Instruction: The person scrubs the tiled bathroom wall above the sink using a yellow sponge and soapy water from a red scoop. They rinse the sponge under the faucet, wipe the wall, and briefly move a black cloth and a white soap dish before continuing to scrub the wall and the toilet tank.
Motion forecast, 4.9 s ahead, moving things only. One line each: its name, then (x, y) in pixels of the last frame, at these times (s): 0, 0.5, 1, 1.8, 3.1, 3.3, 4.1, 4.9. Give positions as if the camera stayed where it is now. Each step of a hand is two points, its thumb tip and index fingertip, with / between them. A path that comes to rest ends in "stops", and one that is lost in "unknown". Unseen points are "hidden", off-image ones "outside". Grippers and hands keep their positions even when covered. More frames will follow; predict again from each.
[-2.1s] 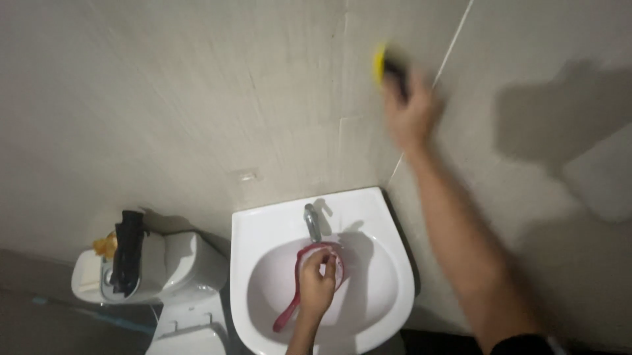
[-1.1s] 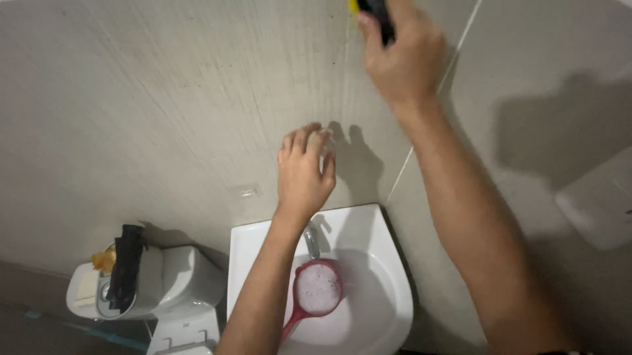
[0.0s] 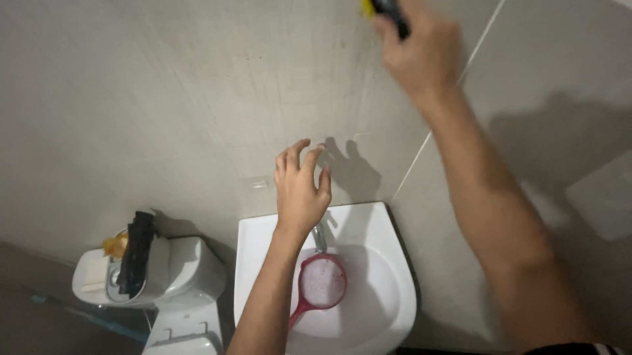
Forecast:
yellow and black scrub brush: (387, 11) outside (363, 17) (345, 133) (327, 152) (346, 191) (331, 292) (319, 275)
red plastic scoop: (321, 283) (321, 283) (321, 283) (321, 283) (321, 283) (321, 283) (336, 284) (333, 299)
left hand: (326, 172)/(321, 147) (317, 175)/(311, 152) (321, 178)/(315, 154) (323, 186)/(317, 162) (311, 199)/(303, 177) (305, 217)/(298, 195) (320, 320)/(314, 293) (317, 292)/(316, 292)
right hand: (371, 38)/(381, 21) (344, 36)/(353, 16) (359, 52)/(371, 36) (343, 144)/(347, 133) (321, 168)/(327, 153) (342, 203)/(346, 198) (338, 299)/(337, 286) (330, 281)/(322, 266)

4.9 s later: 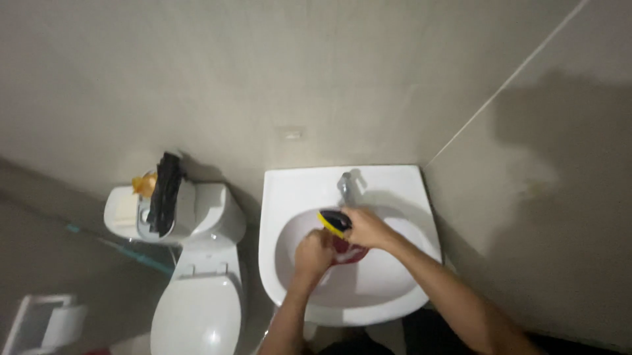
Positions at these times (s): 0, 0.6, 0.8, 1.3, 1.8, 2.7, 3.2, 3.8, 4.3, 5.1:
yellow and black scrub brush: (336, 223) outside (382, 43) outside (375, 102) outside (357, 53) (379, 31) (384, 34) outside
red plastic scoop: (347, 248) (341, 236) stops
left hand: (331, 239)/(329, 238) (360, 96)/(360, 77) (355, 106)/(354, 88) (356, 102)/(354, 81) (348, 117)/(345, 97) (308, 106)/(302, 87) (301, 112)/(295, 93) (307, 114)/(302, 94) (318, 120)/(314, 92) (297, 104)/(280, 49)
right hand: (346, 230)/(339, 214) outside (387, 66)/(382, 46) outside (378, 114)/(359, 108) (370, 0)/outside (369, 68)/(347, 55) (390, 52)/(370, 32) (387, 69)/(382, 40) outside

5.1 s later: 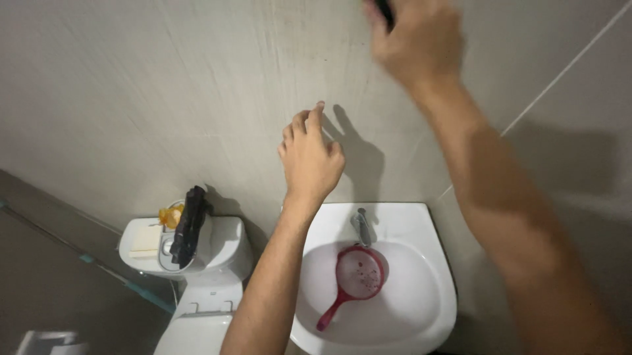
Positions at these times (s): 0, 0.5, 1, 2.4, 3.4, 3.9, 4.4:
yellow and black scrub brush: (385, 11) outside (330, 121) (291, 101) (278, 10) (319, 54) (361, 150)
left hand: (329, 146)/(317, 104) (305, 147)/(295, 115) (305, 140)/(290, 113) (262, 135)/(232, 103) (266, 134)/(242, 101) (273, 147)/(257, 111) (314, 154)/(302, 114)
right hand: (371, 25)/(373, 8) (352, 42)/(344, 5) (339, 132)/(322, 120) (300, 121)/(278, 106) (276, 41)/(270, 8) (328, 81)/(314, 59) (372, 156)/(351, 144)

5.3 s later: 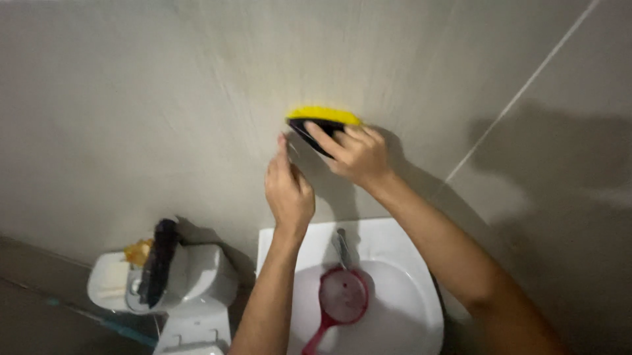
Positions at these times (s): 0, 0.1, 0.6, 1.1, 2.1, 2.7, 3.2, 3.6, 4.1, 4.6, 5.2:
yellow and black scrub brush: (323, 125) (330, 122) (306, 127) (349, 117) (246, 83) (446, 30) (356, 130) (384, 142) (448, 101) (421, 209) (373, 221)
left hand: (295, 171)/(282, 137) (295, 168)/(281, 133) (289, 170)/(280, 135) (259, 178)/(247, 142) (214, 170)/(180, 121) (228, 161)/(199, 117) (305, 168)/(289, 110) (311, 172)/(291, 120) (322, 176)/(297, 121) (339, 175)/(334, 146) (320, 207)/(289, 182)
right hand: (340, 139)/(322, 119) (345, 140)/(326, 122) (316, 151)/(302, 123) (355, 135)/(350, 113) (241, 96)/(237, 65) (417, 46)/(446, 25) (367, 141)/(347, 130) (385, 154)/(383, 141) (432, 118)/(452, 104) (411, 214)/(431, 205) (378, 233)/(371, 231)

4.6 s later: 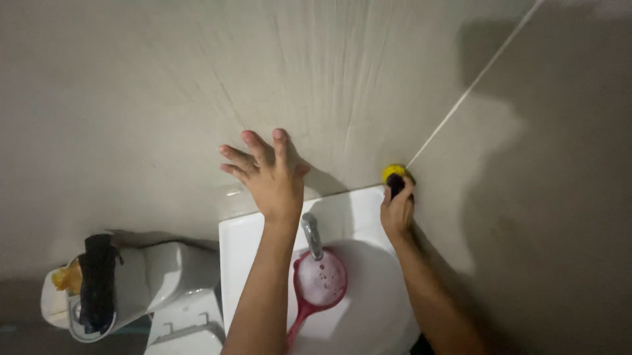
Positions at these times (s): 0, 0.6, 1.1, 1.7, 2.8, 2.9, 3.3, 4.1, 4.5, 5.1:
yellow and black scrub brush: (396, 181) (348, 197) (340, 200) (275, 200) (289, 197) (264, 199) (268, 209) (241, 182) (251, 220) (205, 234)
left hand: (298, 159)/(279, 131) (277, 202)/(233, 179) (256, 264)/(230, 246) (252, 259)/(217, 252) (251, 257)/(216, 255) (251, 258)/(213, 255) (246, 260)/(209, 257) (247, 263)/(207, 262) (244, 267)/(205, 262) (229, 273)/(200, 266)
right hand: (386, 187)/(407, 176) (354, 210)/(346, 207) (346, 209)/(335, 206) (281, 220)/(258, 217) (292, 216)/(271, 207) (267, 218)/(247, 210) (262, 230)/(249, 219) (244, 202)/(219, 194) (252, 233)/(230, 225) (204, 247)/(182, 243)

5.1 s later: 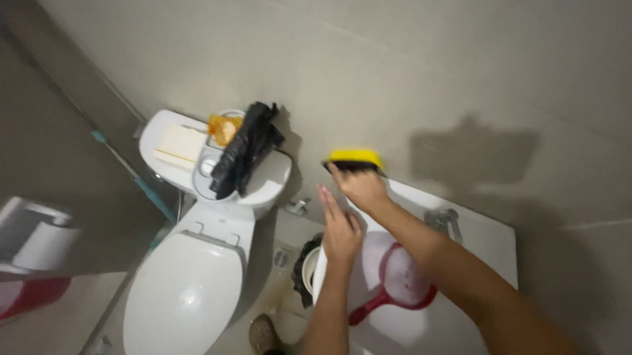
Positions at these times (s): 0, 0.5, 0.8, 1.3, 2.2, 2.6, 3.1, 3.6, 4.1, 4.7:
yellow and black scrub brush: (354, 162) (339, 151) (358, 129) (361, 167) (388, 214) (401, 264) (392, 262) (390, 270) (447, 210) (511, 124)
red plastic scoop: (405, 279) (405, 279) (405, 279) (405, 279) (405, 279) (405, 279) (396, 262) (413, 279) (398, 259) (397, 245)
left hand: (351, 212)/(323, 187) (345, 215)/(318, 191) (340, 212)/(318, 189) (341, 214)/(319, 187) (348, 211)/(332, 181) (389, 268)/(386, 248) (386, 290)/(374, 276) (395, 296)/(383, 287) (381, 276)/(366, 272) (373, 260)/(359, 257)
right hand: (341, 173)/(329, 157) (335, 169)/(321, 148) (352, 143)/(338, 124) (355, 177)/(343, 159) (387, 223)/(390, 203) (408, 260)/(412, 253) (393, 280)/(394, 255) (394, 286)/(395, 264) (452, 228)/(459, 200) (502, 137)/(490, 108)

